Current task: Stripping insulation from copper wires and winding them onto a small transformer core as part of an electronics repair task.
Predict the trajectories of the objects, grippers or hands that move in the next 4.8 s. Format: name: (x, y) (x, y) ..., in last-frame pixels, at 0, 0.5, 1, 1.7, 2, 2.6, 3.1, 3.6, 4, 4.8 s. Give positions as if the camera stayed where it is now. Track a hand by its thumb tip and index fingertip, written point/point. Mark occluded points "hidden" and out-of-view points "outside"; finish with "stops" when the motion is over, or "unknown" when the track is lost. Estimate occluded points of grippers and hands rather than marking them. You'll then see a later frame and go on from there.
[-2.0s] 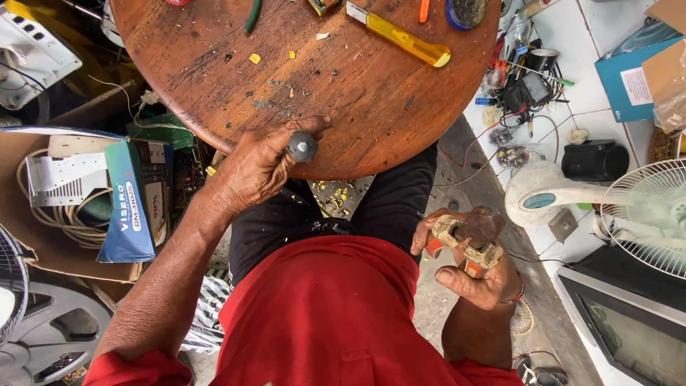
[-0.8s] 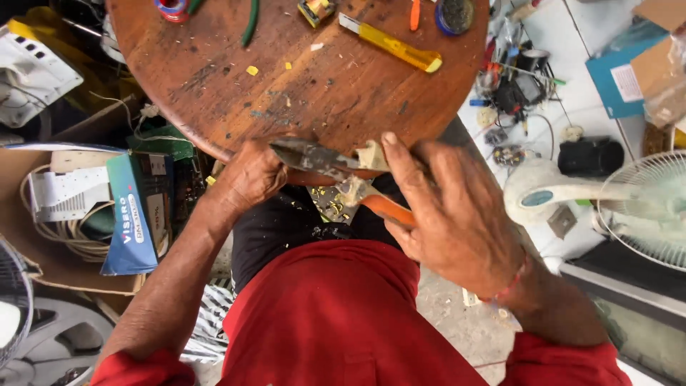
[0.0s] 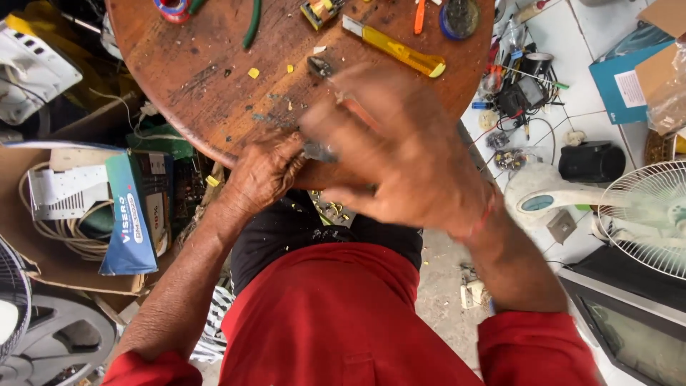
black-handled screwdriver: (315, 151) (330, 149) (348, 147) (365, 155) (359, 158) (348, 192) (389, 160) (360, 123) (359, 119) (301, 43)
small yellow-taped transformer core: hidden (300, 137) (302, 136) (304, 134) (303, 133) (301, 137) (302, 130) (301, 121) stops
left hand: (301, 153)/(298, 157) (305, 145)/(301, 126) (296, 138)/(296, 132) (304, 145)/(300, 129) (304, 132)/(302, 127) (303, 129)/(295, 126) (293, 130)/(300, 116) (302, 124)/(293, 98) (302, 119)/(304, 96) (304, 108)/(305, 107)
right hand: (321, 184)/(318, 113) (349, 144)/(351, 149) (360, 156)/(385, 152) (381, 166)/(383, 151) (385, 168)/(372, 149) (360, 211)/(368, 188) (414, 187)/(410, 157) (390, 163)/(389, 130) (390, 138)/(391, 124) (362, 140)/(382, 91)

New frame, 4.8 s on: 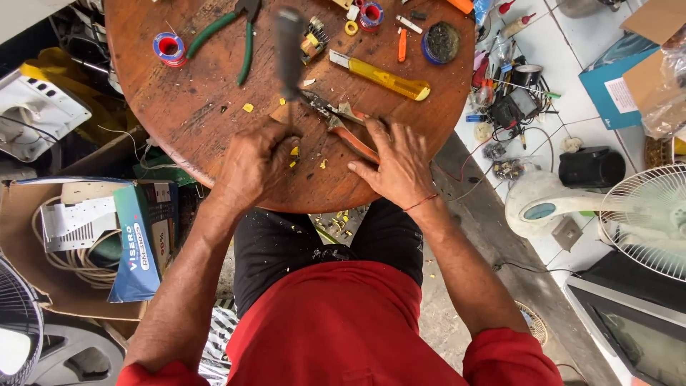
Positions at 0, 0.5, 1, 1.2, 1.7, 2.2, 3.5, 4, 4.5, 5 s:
black-handled screwdriver: (288, 80) (303, 92) (307, 111) (318, 109) (316, 123) (331, 173) (337, 165) (335, 175) (380, 119) (344, 165)
orange-handled cutting pliers: (343, 118) (343, 118) (357, 99) (413, 87) (370, 99) (344, 117) stops
small yellow-taped transformer core: (294, 151) (293, 153) hidden hidden hidden hidden (292, 168) (304, 178) (297, 182) (294, 180)
curled yellow tape strip: hidden hidden hidden hidden hidden hidden hidden hidden (324, 182) (311, 206)
left hand: (294, 139)/(295, 138) (296, 138)/(296, 136) (296, 144)/(298, 136) (295, 148)/(302, 136) (291, 147)/(297, 140) (298, 156)/(304, 148) (299, 175)/(291, 153) (304, 186)/(300, 167) (295, 190)/(292, 178) (290, 183)/(289, 172)
right hand: (353, 164)/(368, 118) (354, 155)/(363, 116) (377, 141)/(385, 100) (412, 166)/(428, 95) (387, 173)/(396, 119) (372, 147)/(359, 116) (340, 207)/(349, 185) (322, 178)/(329, 164) (344, 178)/(357, 163) (332, 217)/(341, 200)

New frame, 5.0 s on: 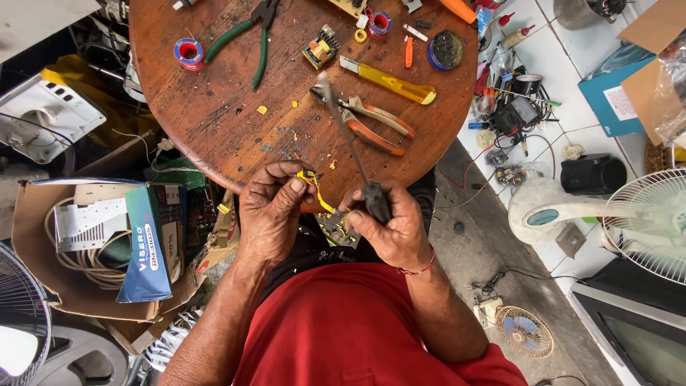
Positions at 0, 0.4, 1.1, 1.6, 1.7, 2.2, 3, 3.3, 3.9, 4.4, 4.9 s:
black-handled screwdriver: (357, 161) (305, 201) (330, 166) (302, 182) (302, 183) (318, 174) (345, 160) (337, 170) (352, 161) (349, 160) (315, 147)
small yellow-taped transformer core: (307, 177) (321, 184) (314, 188) (320, 196) (320, 197) (323, 195) (323, 198) (324, 198) (326, 199) (324, 200) (302, 192)
curled yellow tape strip: (324, 202) hidden hidden (320, 179) stops
left hand: (303, 180)/(302, 169) (316, 186)/(314, 175) (302, 181)/(311, 182) (311, 190)/(312, 192) (314, 191)/(313, 193) (316, 195)/(316, 193) (312, 195)/(320, 191) (324, 207)/(313, 180) (327, 208)/(319, 192) (318, 207)/(315, 194) (297, 198)/(295, 183)
right hand: (345, 210)/(354, 194) (328, 198)/(338, 192) (336, 196)/(343, 181) (335, 197)/(342, 187) (335, 197)/(344, 188) (341, 201)/(352, 193) (340, 202)/(347, 190) (333, 207)/(340, 193) (337, 204)/(347, 194) (335, 204)/(344, 195) (334, 179)/(338, 159)

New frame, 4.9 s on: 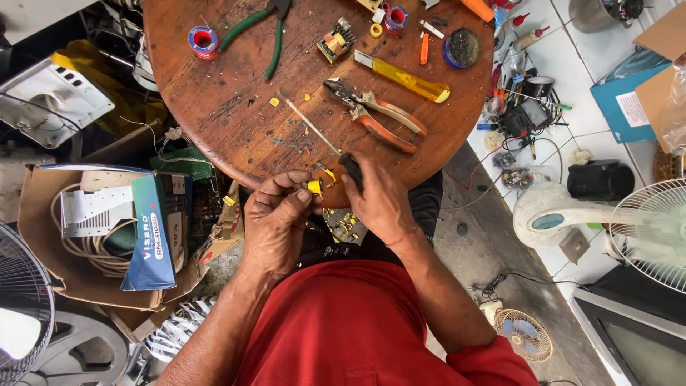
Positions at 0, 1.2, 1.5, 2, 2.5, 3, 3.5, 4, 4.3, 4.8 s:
yellow utility knife: (402, 77) (402, 77) (402, 77) (402, 77) (381, 67) (414, 62) (325, 170) (349, 183) (351, 182) (348, 178)
small yellow-taped transformer core: (314, 187) (323, 197) (324, 197) (324, 211) (300, 187) (297, 168) (293, 161) (303, 166) stops
left hand: (308, 193)/(306, 177) (327, 204)/(316, 189) (329, 201)/(320, 191) (323, 213)/(321, 202) (296, 195)/(294, 180) (290, 173)/(285, 162) (289, 168)/(290, 153) (301, 173)/(303, 157) (301, 175)/(299, 158) (301, 175)/(299, 160)
right hand: (345, 175)/(350, 155) (335, 193)/(333, 195) (336, 195)/(336, 196) (338, 207)/(335, 206) (380, 89)/(382, 70) (412, 84)/(416, 53) (325, 181)/(317, 170) (320, 175)/(316, 170) (318, 179)/(322, 180) (314, 177)/(319, 178)

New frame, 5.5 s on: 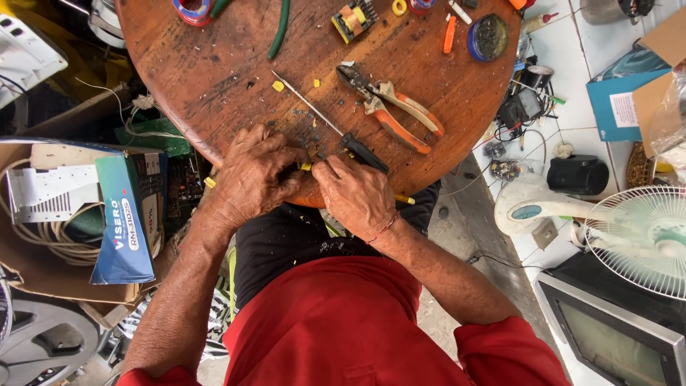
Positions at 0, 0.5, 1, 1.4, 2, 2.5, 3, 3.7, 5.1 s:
yellow utility knife: (361, 182) (361, 181) (371, 180) (357, 178) (354, 180) (357, 181) (369, 177) hidden (478, 248)
small yellow-taped transformer core: (304, 166) (306, 166) (298, 164) (298, 164) (299, 164) (300, 164) (304, 162) (392, 215) (364, 214)
left hand: (307, 174)/(305, 157) (307, 173)/(305, 157) (303, 170)/(303, 156) (305, 172)/(301, 155) (305, 171)/(301, 155) (303, 173)/(303, 156) (303, 175)/(306, 155) (391, 229)/(398, 211) (367, 232)/(360, 164)
right hand: (323, 177)/(322, 175) (328, 176)/(323, 172) (335, 176)/(336, 176) (314, 177)/(319, 175) (315, 178)/(318, 176) (323, 185)/(319, 176) (358, 182)/(352, 170) (397, 221)/(402, 213) (376, 231)/(373, 221)

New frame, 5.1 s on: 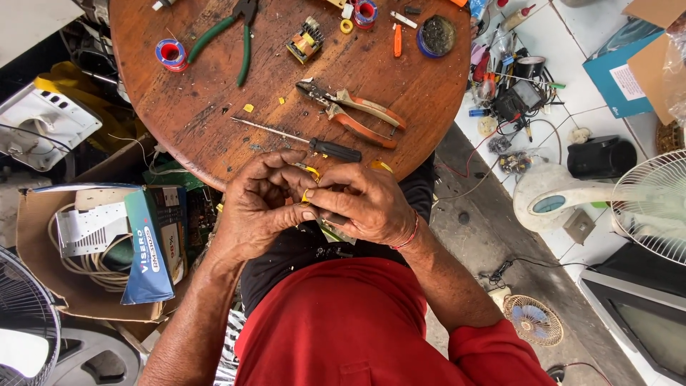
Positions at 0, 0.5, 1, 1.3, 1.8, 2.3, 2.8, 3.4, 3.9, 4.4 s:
yellow utility knife: (359, 193) (361, 193) (363, 196) (364, 193) (361, 192) (343, 191) (357, 171) (371, 150) (344, 165) (350, 177)
small yellow-taped transformer core: (307, 197) (307, 199) (307, 200) (306, 201) (311, 188) (292, 156) (292, 162) (302, 168) (306, 174) (308, 179)
yellow printed tape label: hidden hidden hidden hidden hidden (297, 182) (376, 94) (378, 84) stops
left hand: (318, 216)/(302, 156) (317, 211)/(312, 180) (315, 220)/(309, 179) (316, 214)/(310, 186) (310, 184)/(311, 181) (278, 151)/(286, 153) (280, 164)/(287, 153) (301, 181)/(294, 158) (307, 183)/(301, 159) (309, 186)/(298, 166)
right hand: (315, 209)/(307, 199) (320, 215)/(314, 207) (311, 222)/(311, 207) (313, 220)/(310, 214) (316, 226)/(319, 207) (303, 195)/(311, 198) (384, 109)/(385, 106) (352, 147)/(348, 139) (310, 169)/(312, 158) (317, 173)/(320, 164)

